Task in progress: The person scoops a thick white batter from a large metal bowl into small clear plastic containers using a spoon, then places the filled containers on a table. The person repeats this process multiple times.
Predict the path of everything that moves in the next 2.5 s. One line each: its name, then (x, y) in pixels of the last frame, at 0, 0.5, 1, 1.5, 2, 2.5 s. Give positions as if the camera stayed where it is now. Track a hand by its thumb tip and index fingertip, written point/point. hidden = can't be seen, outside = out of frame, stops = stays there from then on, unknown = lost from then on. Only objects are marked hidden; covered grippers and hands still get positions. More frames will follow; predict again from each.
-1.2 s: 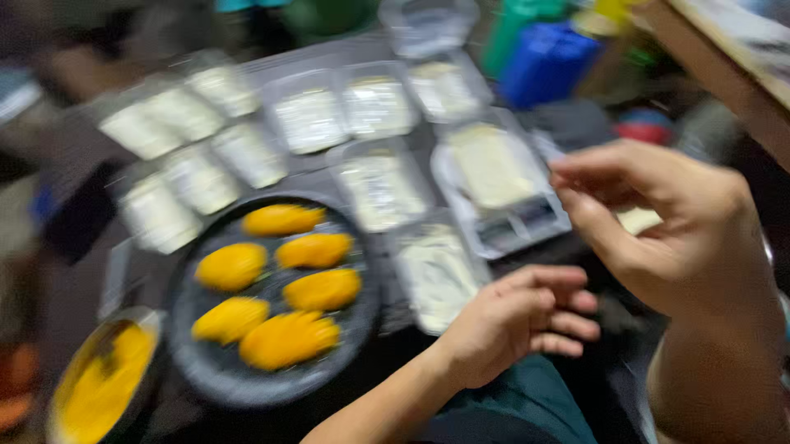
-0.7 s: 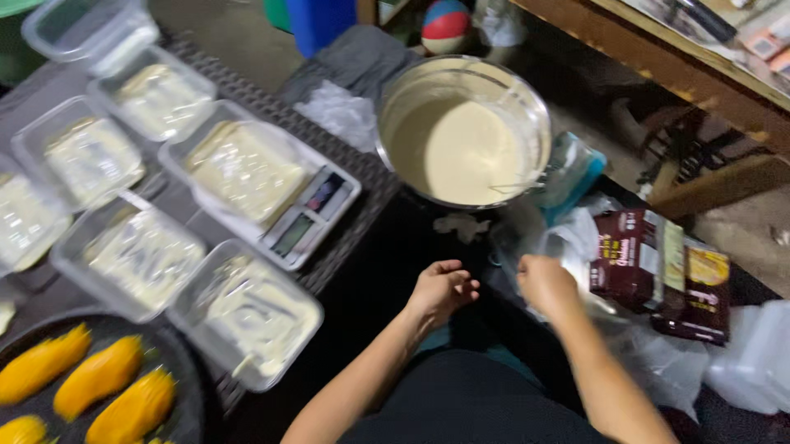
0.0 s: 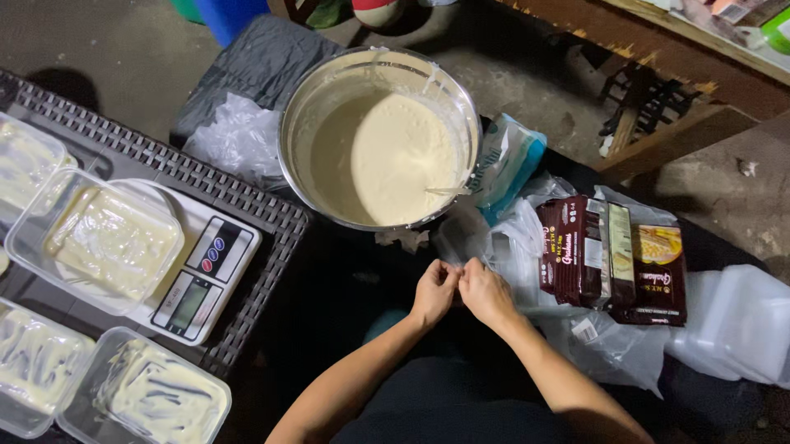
small clear plastic container: (464, 237) (467, 242) (468, 271) (416, 294) (345, 269) (352, 242)
left hand: (456, 268)/(453, 274) (453, 271)/(447, 271) (434, 273)/(433, 274) (362, 273)/(364, 235) (295, 270)/(333, 248) (312, 246)/(331, 230)
right hand: (461, 275)/(469, 272) (467, 277)/(474, 271) (485, 300)/(487, 294) (419, 289)/(412, 281) (442, 185)/(438, 183) (474, 200)/(474, 193)

